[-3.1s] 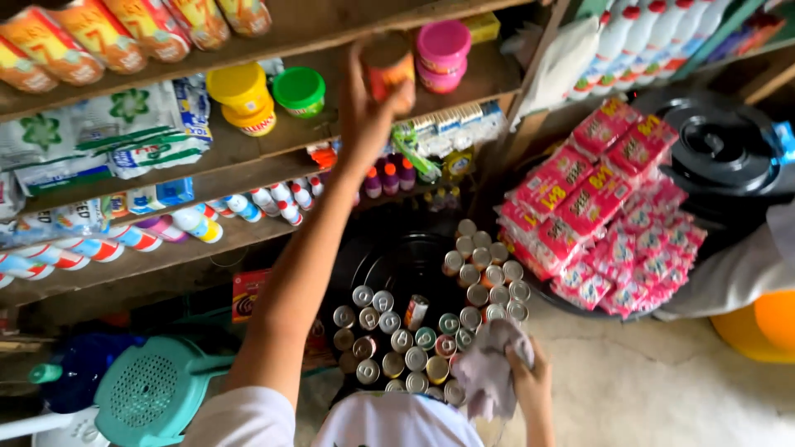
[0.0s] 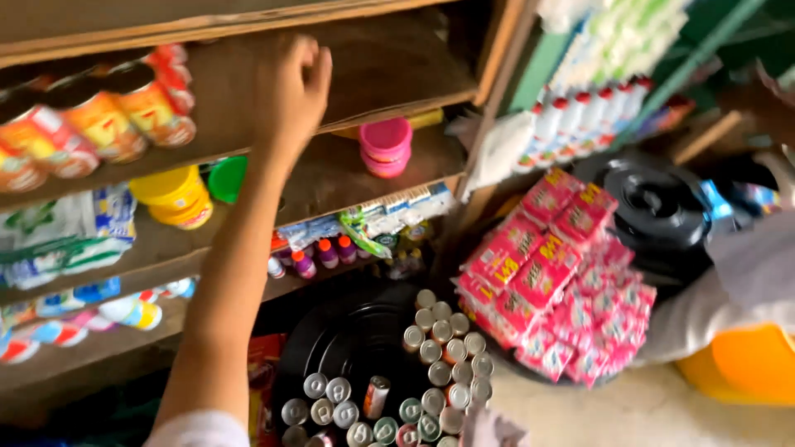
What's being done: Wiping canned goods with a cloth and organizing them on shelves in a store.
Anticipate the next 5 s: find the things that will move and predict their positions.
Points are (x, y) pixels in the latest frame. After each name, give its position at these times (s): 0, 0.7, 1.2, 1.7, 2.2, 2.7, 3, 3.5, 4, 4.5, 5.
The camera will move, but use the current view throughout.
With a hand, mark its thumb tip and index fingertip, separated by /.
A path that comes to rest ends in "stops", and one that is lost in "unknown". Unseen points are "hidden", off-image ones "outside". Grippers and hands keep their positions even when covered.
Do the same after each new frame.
gray wiping cloth: (492, 430) outside outside (486, 429) (540, 442) (538, 409) (527, 434) outside (453, 375) (446, 364) (472, 333)
orange Lucky 7 can: (414, 339) (414, 339) (414, 339) (414, 339) (414, 339) (414, 339) (414, 339) (412, 327) (435, 363) (429, 368) (444, 352)
left hand: (331, 67)/(319, 67) outside/(406, 442) outside outside/(462, 446) (420, 343)/(408, 316) (400, 376)/(390, 354) (429, 339)/(419, 311) (419, 332)/(410, 315) (432, 354)/(455, 349) (426, 347)/(446, 341) (430, 331)/(453, 331)
right hand: (526, 430)/(517, 421) outside/(446, 440) outside (503, 440)/(500, 430) outside/(553, 441) (568, 416)/(550, 403) (564, 441)/(545, 427) outside (424, 405)/(464, 361) (434, 392)/(446, 353) (457, 356)/(464, 331)

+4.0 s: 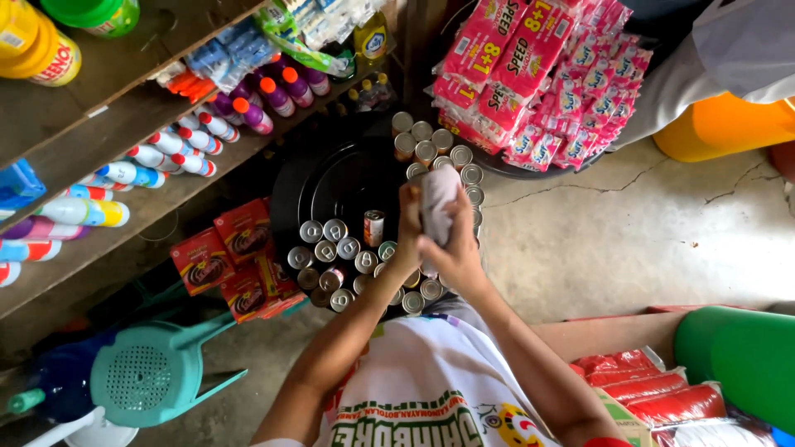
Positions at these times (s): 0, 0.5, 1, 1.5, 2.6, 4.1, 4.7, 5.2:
gray wiping cloth: (439, 209) (428, 200) (450, 160) (444, 184) (457, 195) (477, 208) (469, 204) (452, 222)
orange Lucky 7 can: (419, 205) (413, 210) (424, 190) (422, 187) (440, 205) (451, 194) (451, 197) (437, 169)
left hand: (413, 195)/(437, 185) (404, 190)/(425, 179) (404, 171)/(430, 166) (411, 177)/(425, 166) (433, 187)/(453, 179) (437, 209)/(451, 176) (464, 215)/(460, 182) (446, 184)/(431, 153)
right hand: (415, 246)/(447, 192) (423, 231)/(426, 189) (439, 189)/(441, 162) (437, 205)/(451, 165) (446, 225)/(453, 193) (473, 229)/(468, 196) (479, 197)/(470, 185) (474, 199)/(449, 197)

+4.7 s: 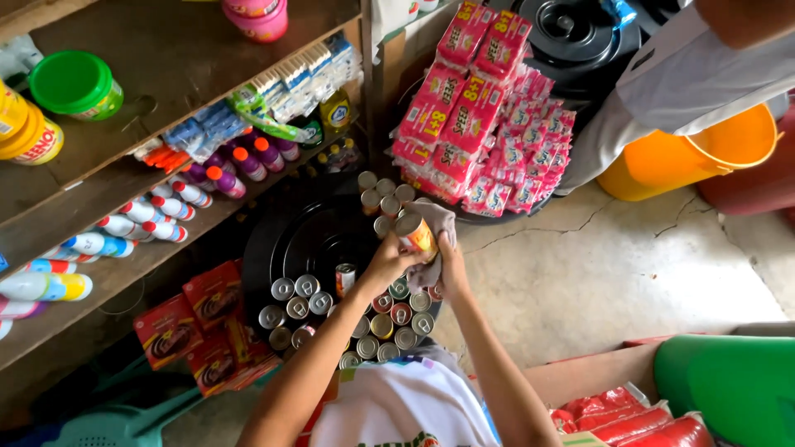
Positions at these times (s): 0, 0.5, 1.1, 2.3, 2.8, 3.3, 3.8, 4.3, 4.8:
gray wiping cloth: (435, 242) (419, 259) (422, 284) hidden (504, 283) (458, 280) (482, 350) (461, 331) (479, 301)
orange Lucky 7 can: (416, 236) (401, 211) (138, 69) hidden hidden hidden hidden hidden hidden
left hand: (429, 251)/(423, 222) (410, 223)/(395, 197) (187, 93)/(112, 66) unknown
right hand: (443, 235)/(434, 225) (437, 237)/(415, 236) (434, 256)/(409, 263) unknown

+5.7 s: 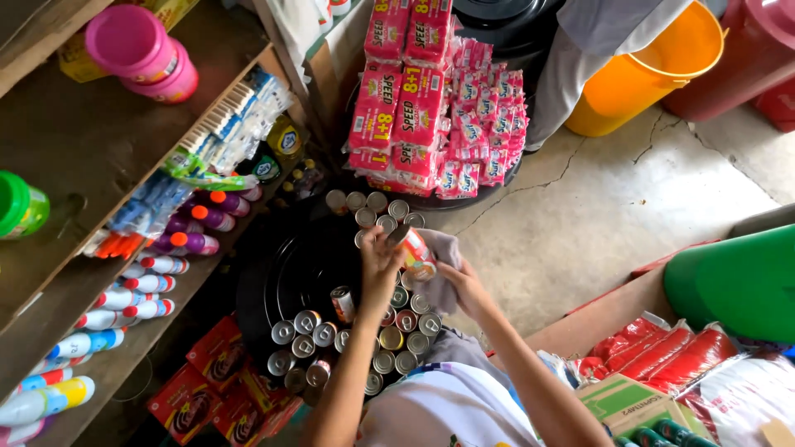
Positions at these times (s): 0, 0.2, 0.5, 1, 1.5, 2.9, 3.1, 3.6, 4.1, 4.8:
gray wiping cloth: (440, 264) (412, 274) (405, 280) (408, 271) (414, 254) (382, 285) (376, 276) (374, 282) (410, 259) (397, 289)
orange Lucky 7 can: (411, 251) (387, 266) (397, 305) (383, 284) (394, 276) (373, 290) (376, 289) (386, 284) (395, 279) hidden
left hand: (399, 250)/(385, 226) (373, 257)/(381, 245) (379, 285)/(401, 271) (364, 269)/(387, 256) (374, 261)/(398, 251) (370, 272)/(390, 261) (368, 279)/(384, 267) (373, 286)/(385, 269) (383, 264)/(403, 252) (371, 268)/(395, 261)
right hand: (442, 264)/(434, 253) (404, 285)/(405, 261) (397, 311)/(401, 265) (390, 292)/(406, 249) (407, 273)/(406, 246) (385, 310)/(375, 274) (383, 305)/(371, 271) (386, 314)/(372, 275) (407, 285)/(407, 246) (394, 311)/(400, 272)

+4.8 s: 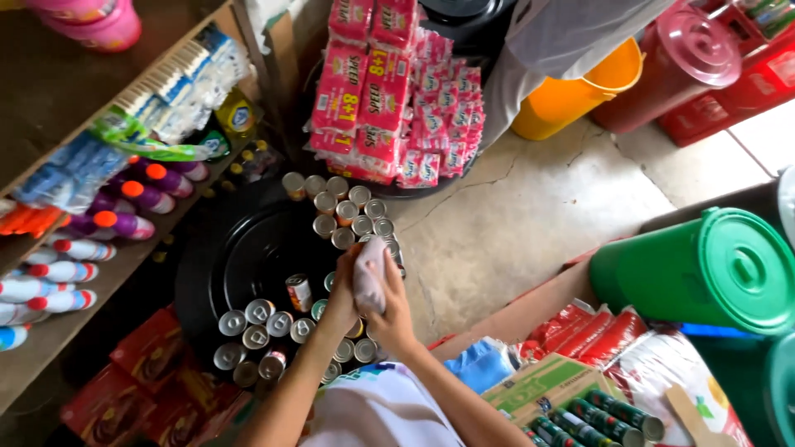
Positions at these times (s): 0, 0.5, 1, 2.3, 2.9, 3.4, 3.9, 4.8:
gray wiping cloth: (370, 276) (355, 252) (336, 248) (367, 248) (371, 268) (362, 266) (375, 275) (371, 298)
orange Lucky 7 can: hidden hidden hidden (356, 274) (349, 263) (347, 256) (345, 248) (333, 228)
left hand: (342, 254)/(366, 248) (330, 236)/(351, 225) (334, 248)/(349, 229) (371, 281)/(358, 248) (360, 275)/(351, 245) (366, 272)/(358, 243) (360, 263)/(352, 235) (353, 241)/(331, 207)
right hand: (366, 298)/(374, 258) (359, 282)/(351, 243) (340, 283)/(329, 241) (369, 280)/(359, 250) (383, 293)/(358, 269) (373, 294)/(352, 263) (382, 251)/(375, 241) (385, 281)/(374, 277)

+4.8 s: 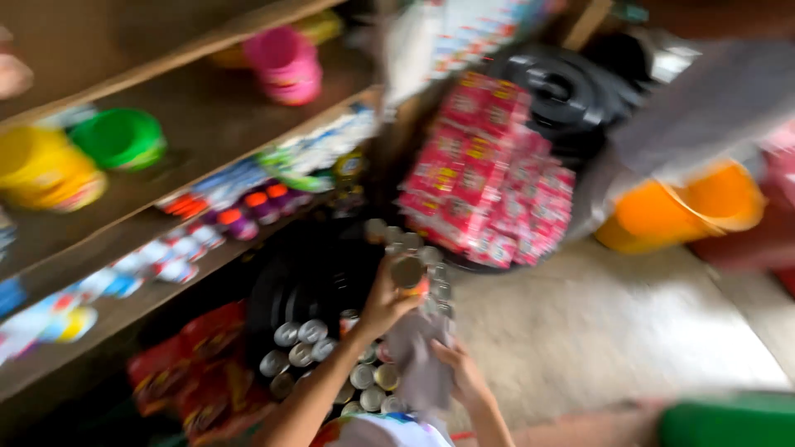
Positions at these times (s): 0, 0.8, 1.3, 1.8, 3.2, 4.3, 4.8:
gray wiping cloth: (419, 354) (416, 348) (417, 352) (418, 355) outside hidden hidden
orange Lucky 7 can: (410, 278) (37, 14) outside hidden hidden hidden hidden
left hand: (423, 295)/(414, 259) (93, 38)/outside (132, 20)/outside outside/(59, 12) outside/(456, 439) unknown

